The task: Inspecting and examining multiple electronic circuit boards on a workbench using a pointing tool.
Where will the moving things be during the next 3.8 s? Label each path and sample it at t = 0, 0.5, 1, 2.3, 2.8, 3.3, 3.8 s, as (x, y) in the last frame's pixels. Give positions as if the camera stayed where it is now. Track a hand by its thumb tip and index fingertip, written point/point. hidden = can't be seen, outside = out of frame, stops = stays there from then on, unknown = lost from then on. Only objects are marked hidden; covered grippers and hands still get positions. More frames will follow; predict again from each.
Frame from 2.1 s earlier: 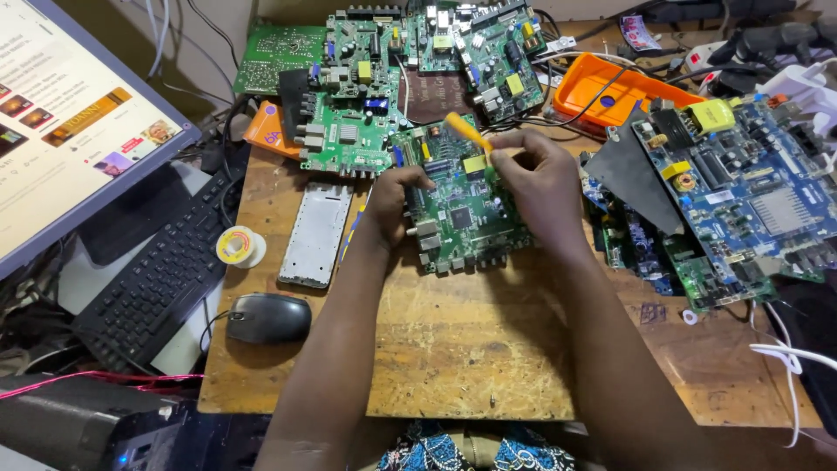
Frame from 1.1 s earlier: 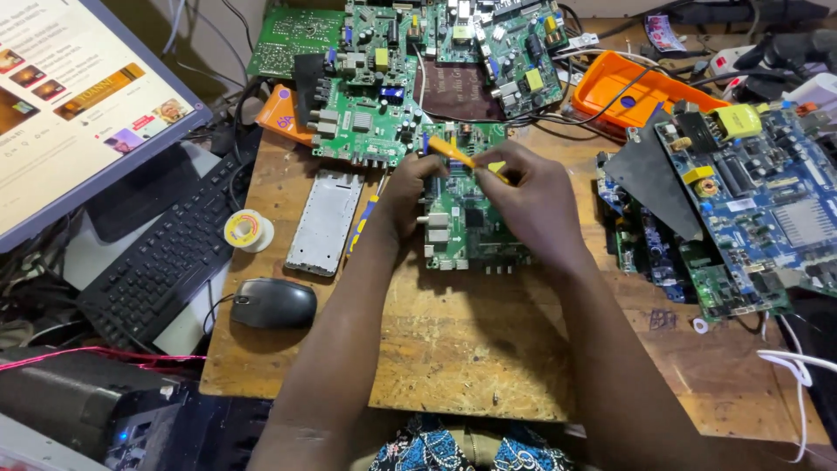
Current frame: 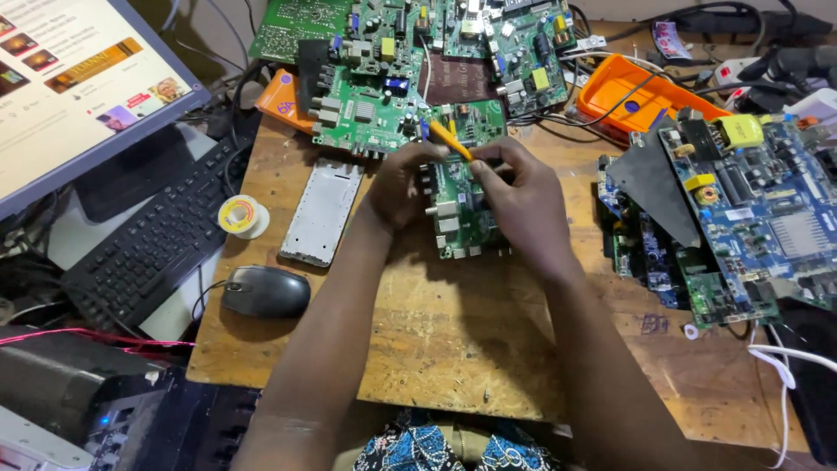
green circuit board with a cut corner: (466, 183) (476, 155) (467, 140) (463, 135) (459, 140) stops
orange-handled brush: (458, 147) (452, 177) (444, 176) (486, 150) (489, 135) stops
left hand: (458, 145)/(446, 143) (397, 117)/(406, 123) (386, 107)/(387, 115) (376, 106)/(393, 106) (375, 103)/(392, 103) (365, 109)/(378, 108) (370, 114)/(383, 117)
right hand: (476, 165)/(467, 153) (474, 191)/(466, 180) (463, 189)/(460, 193) (502, 166)/(501, 156) (502, 155)/(501, 147) stops

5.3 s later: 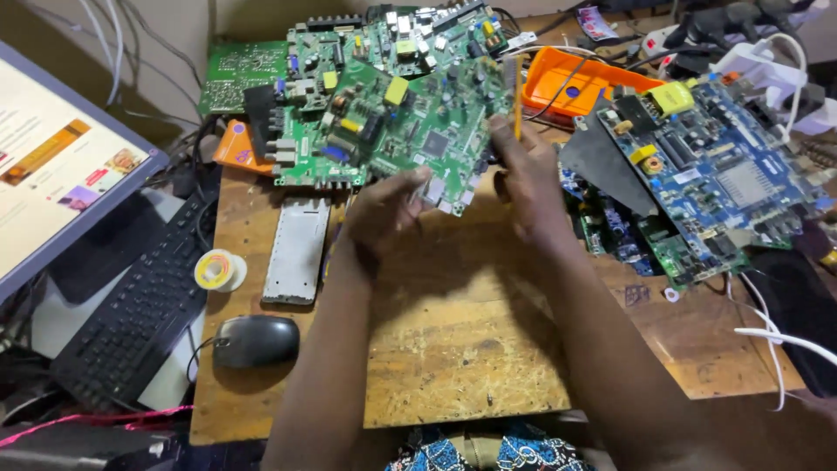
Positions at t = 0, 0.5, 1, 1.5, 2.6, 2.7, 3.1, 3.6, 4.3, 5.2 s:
green circuit board with a cut corner: (416, 128) (355, 115) (347, 119) (366, 122) (380, 131) (385, 132) (382, 135) (396, 140) (405, 136) (423, 145)
orange-handled brush: (517, 111) (439, 149) (433, 157) (455, 128) (480, 113) (481, 111) (479, 119) (471, 129) (471, 128) (466, 122)
left hand: (429, 165)/(436, 175) (403, 149)/(409, 144) (392, 152)/(399, 147) (378, 161)/(370, 167) (385, 171)/(355, 181) (387, 176)/(353, 183) (382, 184)/(345, 182) (387, 177)/(366, 164) (400, 187)/(374, 168) (410, 191)/(415, 195)
right hand: (499, 122)/(495, 122) (456, 173)/(452, 152) (453, 175)/(450, 163) (472, 154)/(466, 140) (494, 138)/(494, 120) (494, 138)/(493, 119) (491, 141)/(490, 128) (480, 152)/(478, 139) (480, 151)/(478, 139) (475, 145)/(472, 134)

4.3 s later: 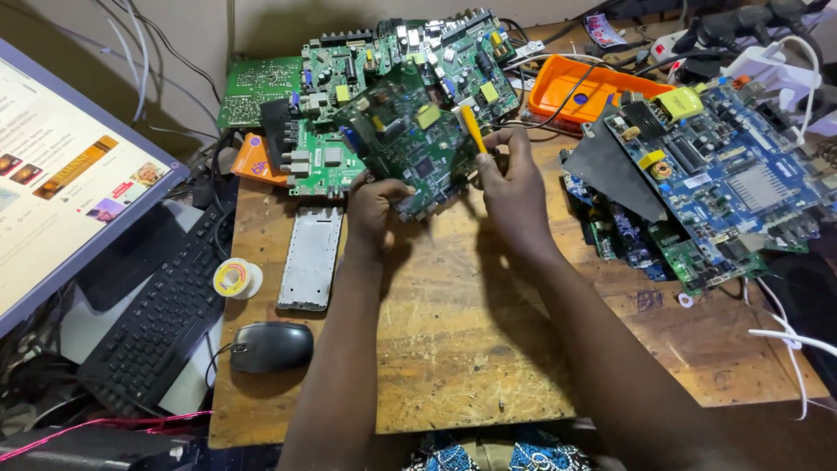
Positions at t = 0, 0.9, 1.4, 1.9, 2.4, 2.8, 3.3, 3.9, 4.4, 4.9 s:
green circuit board with a cut corner: (413, 144) (431, 152) (438, 178) (438, 174) (435, 178) (436, 183) (440, 184) (440, 186) (453, 199) (447, 194)
orange-handled brush: (476, 135) (471, 129) (468, 120) (451, 133) (438, 140) (421, 157) (432, 133) (447, 188) (514, 247) (549, 252)
left hand: (409, 193)/(383, 175) (419, 198)/(424, 202) (426, 203)/(423, 203) (424, 198)/(425, 203) (417, 192)/(428, 203) (420, 211)/(421, 210) (428, 224)/(424, 207) (426, 207)/(424, 188) (421, 197)/(412, 188) (416, 190)/(383, 179)
right hand: (485, 157)/(483, 146) (479, 152)/(477, 141) (473, 147)/(468, 133) (460, 158)/(454, 146) (448, 163)/(444, 148) (438, 175)/(429, 158) (444, 157)/(446, 148) (464, 210)/(459, 190) (527, 276)/(522, 251) (561, 278)/(559, 254)

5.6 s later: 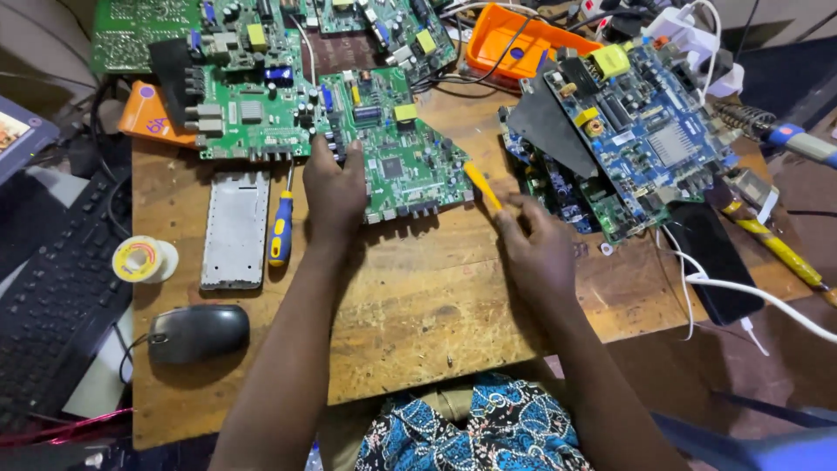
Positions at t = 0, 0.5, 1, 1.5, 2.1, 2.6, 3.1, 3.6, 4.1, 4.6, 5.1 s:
orange-handled brush: (488, 194) (482, 182) (483, 191) (489, 215) (450, 218) (453, 213) (423, 218) (456, 193) (430, 200) (417, 205) (417, 211)
right hand: (497, 224)/(493, 206) (498, 212)/(493, 192) (495, 218)/(489, 199) (508, 247)/(500, 233) (468, 246)/(458, 221) (463, 246)/(455, 223) (447, 245)/(437, 226) (478, 219)/(464, 198) (463, 220)/(441, 200) (442, 223)/(425, 204) (436, 218)/(423, 203)

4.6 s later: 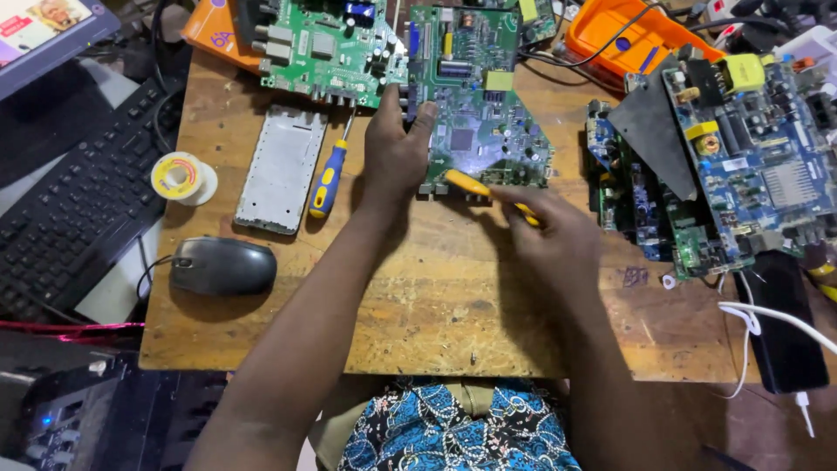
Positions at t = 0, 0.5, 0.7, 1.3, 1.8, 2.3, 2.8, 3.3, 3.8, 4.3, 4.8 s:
orange-handled brush: (484, 191) (482, 198) (446, 198) (490, 190) (469, 182) (458, 165) (457, 179) (452, 184) (449, 168) (454, 191) (457, 170)
left hand: (431, 105)/(396, 83) (430, 105)/(397, 85) (432, 105)/(397, 84) (430, 105)/(395, 87) (436, 106)/(400, 91) (434, 105)/(399, 92) (433, 104)/(398, 94) (432, 104)/(398, 94) (433, 105)/(399, 94) (431, 112)/(401, 97) (429, 136)/(402, 81)
right hand: (507, 217)/(493, 191) (501, 209)/(490, 191) (469, 210)/(455, 188) (511, 198)/(496, 183) (497, 205)/(485, 184) (467, 201)/(463, 169) (464, 211)/(459, 183) (454, 219)/(453, 187) (456, 204)/(454, 178) (458, 220)/(455, 191) (461, 199)/(458, 167)

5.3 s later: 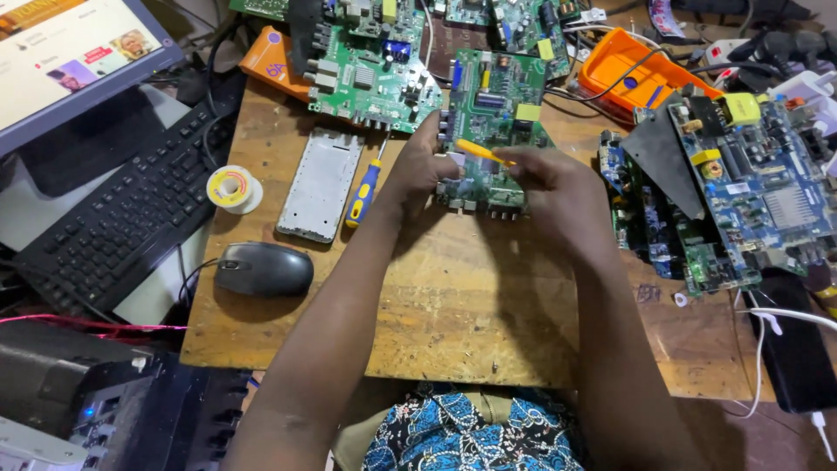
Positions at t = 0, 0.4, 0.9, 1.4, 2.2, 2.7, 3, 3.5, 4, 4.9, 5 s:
green circuit board with a cut corner: (493, 136) (487, 134) (493, 140) (500, 142) (492, 154) (493, 166) (494, 164) (493, 168) (498, 167) (503, 152) (516, 158)
orange-handled brush: (489, 156) (478, 156) (529, 136) (557, 133) (577, 124) (550, 135) (539, 138) (553, 133) (572, 129) (562, 123) (577, 125)
left hand: (452, 168)/(458, 122) (459, 170)/(463, 116) (454, 169)/(461, 125) (448, 170)/(452, 129) (451, 181)/(458, 124) (448, 187)/(448, 125) (453, 187)/(467, 132) (455, 186)/(449, 123) (457, 186)/(447, 121) (450, 172)/(460, 126) (475, 167)/(477, 132)
right hand: (518, 174)/(497, 154) (521, 184)/(492, 159) (541, 171)/(531, 144) (564, 167)/(563, 140) (580, 149)/(583, 124) (559, 160)/(559, 133) (550, 163)/(550, 138) (553, 166)/(553, 141) (569, 162)/(569, 138) (579, 152)/(554, 140) (577, 148)/(547, 138)

